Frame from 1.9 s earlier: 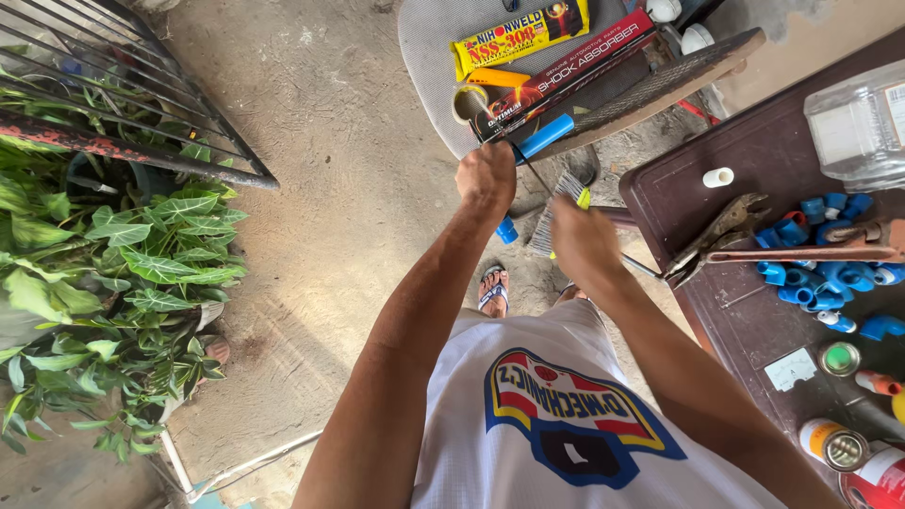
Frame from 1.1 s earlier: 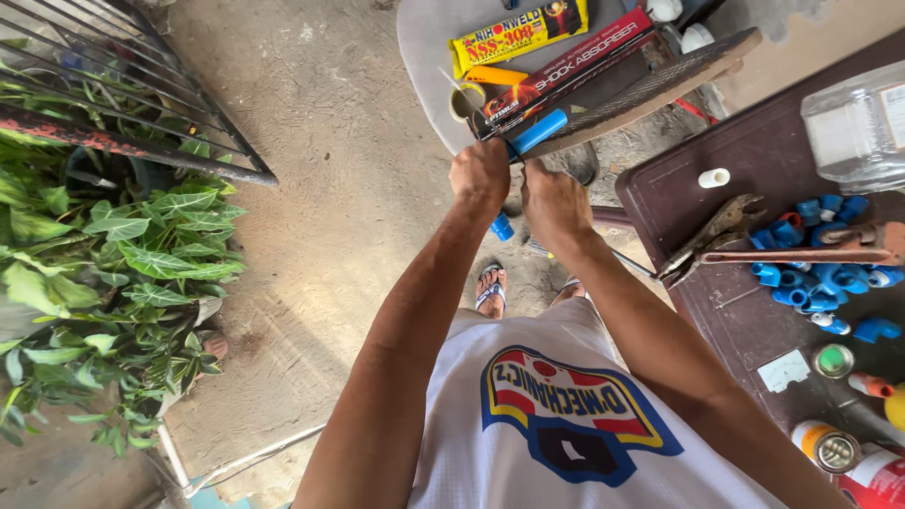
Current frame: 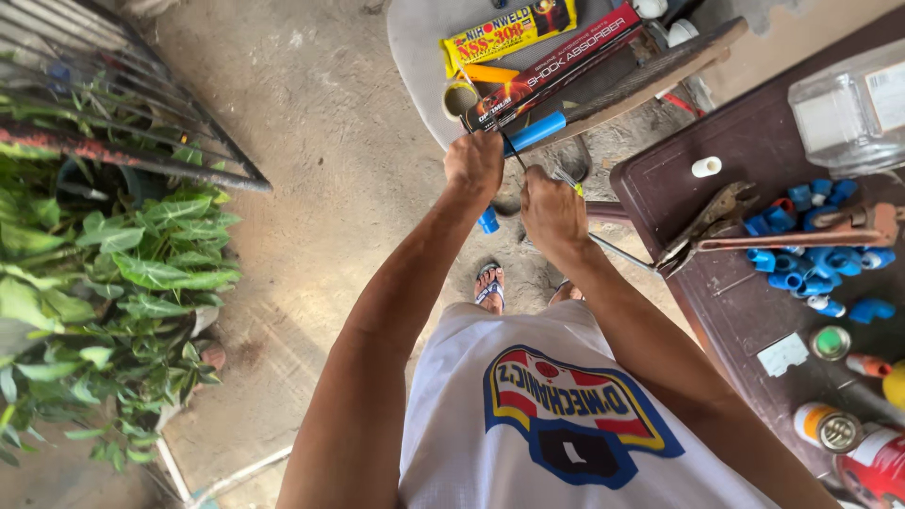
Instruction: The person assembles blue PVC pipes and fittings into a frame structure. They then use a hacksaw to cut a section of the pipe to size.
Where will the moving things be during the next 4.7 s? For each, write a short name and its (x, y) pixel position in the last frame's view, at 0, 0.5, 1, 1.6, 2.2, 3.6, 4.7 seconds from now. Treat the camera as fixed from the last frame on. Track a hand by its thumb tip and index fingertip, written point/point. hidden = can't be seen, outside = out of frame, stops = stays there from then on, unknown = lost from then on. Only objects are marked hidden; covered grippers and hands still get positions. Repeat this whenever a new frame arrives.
blue PVC pipe assembly: (526, 137) (550, 135) stops
hacksaw blade: (506, 141) (527, 129) (530, 132) (534, 143) (538, 148) (528, 128) (529, 127)
left hand: (488, 158)/(490, 155) (534, 168)/(507, 149) (509, 145)/(508, 150) (510, 146)/(509, 146) (511, 147)/(509, 151) (510, 144)/(511, 145) (509, 139)/(511, 144)
right hand: (527, 190)/(531, 188) (542, 178)/(547, 185) (543, 182)/(546, 187) (549, 210)/(552, 207) (554, 221)/(556, 220) (540, 176)/(543, 176) (538, 173)/(542, 170)

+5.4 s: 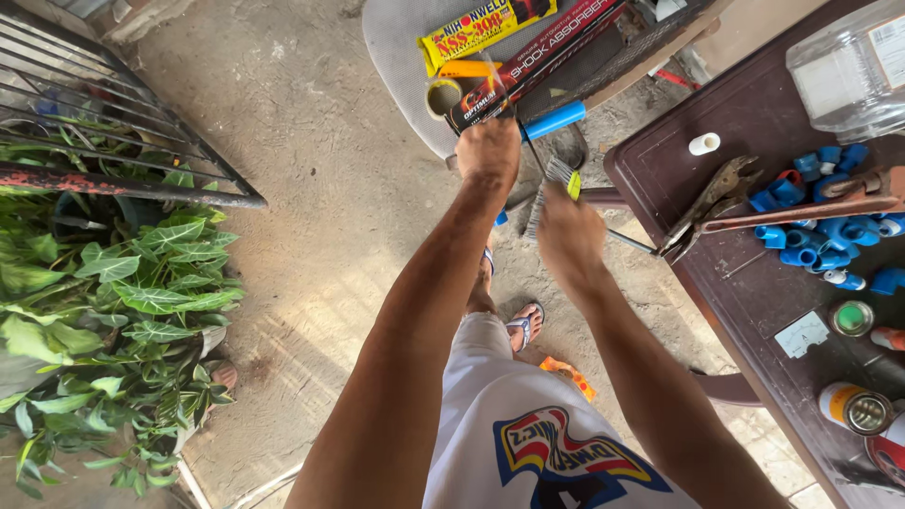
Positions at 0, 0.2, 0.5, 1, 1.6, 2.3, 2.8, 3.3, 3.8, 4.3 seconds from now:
hacksaw blade: (526, 137) (514, 117) (539, 157) (538, 157) (537, 157) (531, 141) (518, 116) (528, 136) (536, 146) (545, 162)
right hand: (549, 201)/(548, 203) (534, 168)/(537, 166) (562, 232)/(565, 230) (563, 235)/(569, 232) (564, 235)/(568, 231) (561, 210)/(563, 212) (534, 151)/(540, 151) (554, 196)/(555, 191) (562, 223)/(565, 217) (571, 233)/(574, 226)

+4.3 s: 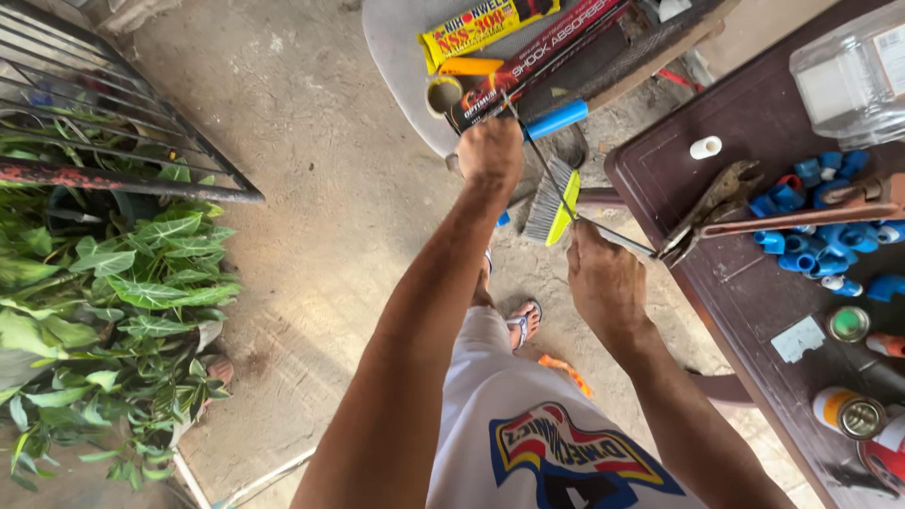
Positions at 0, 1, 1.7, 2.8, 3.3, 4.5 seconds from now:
hacksaw blade: (544, 165) (522, 126) (536, 145) (503, 109) (527, 161) (535, 166)
left hand: (503, 132)/(502, 134) (501, 135)/(503, 137) (503, 134)/(504, 138) (495, 150)/(493, 145) (496, 140)/(495, 141) (499, 135)/(497, 137)
right hand: (570, 237)/(573, 231) (543, 190)/(544, 178) (562, 215)/(562, 209) (516, 173)/(530, 166) (549, 235)/(554, 229) (563, 244)/(566, 238)

